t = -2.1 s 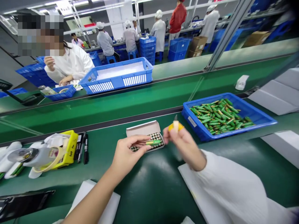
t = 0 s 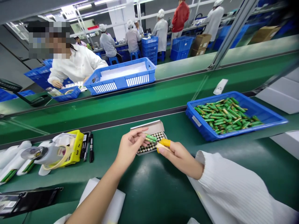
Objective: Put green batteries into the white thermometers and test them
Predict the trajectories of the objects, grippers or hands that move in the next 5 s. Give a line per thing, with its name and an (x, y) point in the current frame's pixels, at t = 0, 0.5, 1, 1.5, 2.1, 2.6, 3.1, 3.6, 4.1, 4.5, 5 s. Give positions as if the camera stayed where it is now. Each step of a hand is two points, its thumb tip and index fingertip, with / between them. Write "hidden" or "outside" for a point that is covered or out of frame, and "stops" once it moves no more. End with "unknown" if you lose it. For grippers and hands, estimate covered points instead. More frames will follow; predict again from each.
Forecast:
yellow-handled snips: (163, 145) (164, 145) (165, 146) (167, 142) (170, 136) (221, 108) (203, 116) (169, 138) (164, 145) (189, 121) (178, 132)
pair of green batteries: (150, 138) (154, 139) (152, 136) (154, 140) (160, 150) hidden hidden hidden hidden hidden hidden
pair of green batteries: hidden hidden hidden hidden hidden hidden hidden hidden (154, 139) (163, 159) (165, 146)
left hand: (148, 133)/(148, 130) (155, 143)/(152, 136) (154, 142)/(149, 135) (158, 149)/(153, 144) (151, 141)/(150, 139) (147, 141)/(149, 140) (147, 140)/(147, 142) (148, 140)/(148, 139) (152, 141)/(151, 135) (159, 157)/(159, 153) (144, 137)/(144, 135)
right hand: (158, 147)/(167, 155) (157, 147)/(162, 155) (158, 147)/(164, 155) (165, 138)/(165, 145) (157, 146)/(160, 143) (206, 109)/(213, 116) (196, 120)/(190, 117) (164, 141)/(166, 148) (158, 146)/(164, 155) (183, 123)/(183, 133) (165, 137)/(168, 137)

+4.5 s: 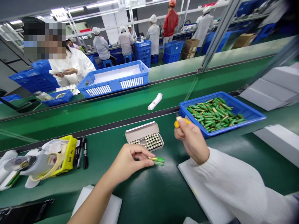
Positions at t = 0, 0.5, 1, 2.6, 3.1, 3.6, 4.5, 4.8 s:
yellow-handled snips: (181, 122) (171, 133) (195, 87) hidden hidden (159, 148) (159, 142) (165, 138)
pair of green batteries: (157, 161) (159, 147) hidden hidden hidden hidden hidden hidden
left hand: (154, 159)/(153, 155) (138, 140)/(138, 138) (140, 145)/(143, 143) (145, 142)/(144, 142) (142, 143)/(142, 143) (151, 157)/(143, 144) (141, 144)/(143, 141) (141, 143)/(144, 142)
right hand: (175, 124)/(175, 134) (159, 138)/(161, 138) (188, 92)/(187, 99) unknown

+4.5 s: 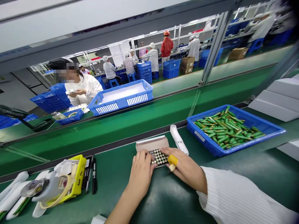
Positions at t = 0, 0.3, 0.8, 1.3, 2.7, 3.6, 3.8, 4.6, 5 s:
yellow-handled snips: (172, 162) (178, 157) (174, 161) (171, 172) (178, 156) (212, 136) (196, 147) (169, 171) (171, 172)
pair of green batteries: hidden hidden (151, 158) (162, 163) (173, 170) hidden hidden hidden hidden
left hand: (152, 163)/(154, 161) (153, 162)/(156, 161) (149, 154)/(149, 150) (163, 167)/(158, 160) (145, 156)/(147, 154) (152, 164)/(154, 164) (153, 167)/(155, 165) (155, 159)/(154, 153) (163, 167)/(159, 160)
right hand: (168, 162)/(161, 153) (170, 160)/(173, 163) (172, 161)/(173, 169) (165, 174)/(169, 181) (168, 167)/(171, 164) (200, 136)/(200, 136) (187, 149)/(185, 148) (166, 172)/(169, 182) (166, 173)/(170, 183)

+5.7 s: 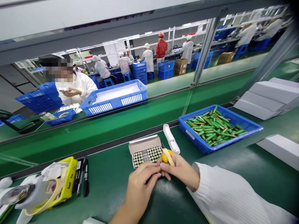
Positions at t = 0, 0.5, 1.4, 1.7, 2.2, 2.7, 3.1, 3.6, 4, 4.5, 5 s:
yellow-handled snips: (167, 156) (216, 122) (176, 149) (167, 156) (163, 168) (178, 146) (170, 154) (221, 120) (192, 134) (170, 153) (165, 166)
pair of green batteries: hidden hidden hidden (150, 163) (154, 158) (160, 171) (161, 168) hidden hidden hidden hidden
pair of green batteries: hidden hidden hidden hidden hidden hidden hidden hidden hidden (150, 156) (156, 159)
left hand: (159, 174)/(164, 171) (143, 160)/(145, 159) (152, 165)/(153, 162) (150, 163)/(152, 161) (152, 159)/(150, 154) (158, 172)/(158, 168) (156, 171)/(162, 168) (148, 164)/(151, 162) (149, 160)/(150, 159) (148, 155)/(149, 155) (155, 159)/(153, 153)
right hand: (159, 167)/(160, 165) (202, 123)/(203, 122) (170, 153)/(167, 149) (164, 161)/(159, 159) (158, 169)/(160, 178) (175, 144)/(175, 156) (161, 165)/(161, 166) (205, 121)/(211, 125) (184, 136)/(180, 136) (166, 153)/(171, 163) (160, 167)/(163, 178)

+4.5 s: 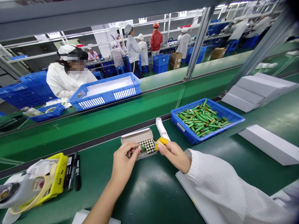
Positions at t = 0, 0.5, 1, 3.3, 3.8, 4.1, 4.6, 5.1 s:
yellow-handled snips: (161, 144) (156, 156) (162, 143) hidden (158, 152) (159, 150) (168, 136) (166, 143)
pair of green batteries: (142, 148) (148, 150) (151, 154) hidden hidden hidden hidden hidden
pair of green batteries: hidden hidden hidden (149, 143) (149, 143) (151, 143) (152, 148) (162, 157)
left hand: (140, 147)/(141, 147) (146, 150)/(144, 145) (149, 159)/(150, 154) (148, 141)/(147, 139) (148, 142)/(146, 139) (152, 146)/(148, 142) (152, 152)/(151, 149) (145, 144)/(145, 142)
right hand: (157, 144)/(162, 153) (151, 158)/(154, 167) (156, 144)/(158, 146) unknown

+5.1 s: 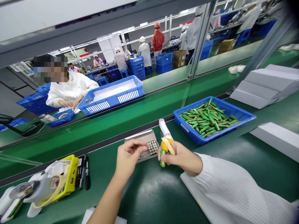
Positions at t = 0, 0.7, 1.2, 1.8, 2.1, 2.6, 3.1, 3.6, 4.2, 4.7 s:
yellow-handled snips: (166, 144) (155, 121) (162, 117) (157, 139) (155, 143) (156, 142) (160, 138) (155, 147) (172, 126) (182, 119)
pair of green batteries: hidden hidden hidden hidden hidden hidden hidden (147, 138) (154, 144) (170, 126)
left hand: (146, 146)/(146, 144) (144, 151)/(149, 148) (137, 145)/(136, 134) (142, 149)/(142, 144) (144, 154)/(146, 152) (144, 147)/(146, 147) (145, 145)/(144, 145) (145, 138)/(144, 134) (152, 149)/(152, 144) (142, 143)/(142, 140)
right hand: (158, 156)/(162, 150) (155, 129)/(154, 126) (153, 126)/(154, 125) (152, 146)/(148, 144) (154, 149)/(149, 149) (156, 146)/(151, 147) (158, 143)/(155, 144) (150, 147)/(156, 156) (167, 125)/(169, 133) (171, 125)/(176, 125)

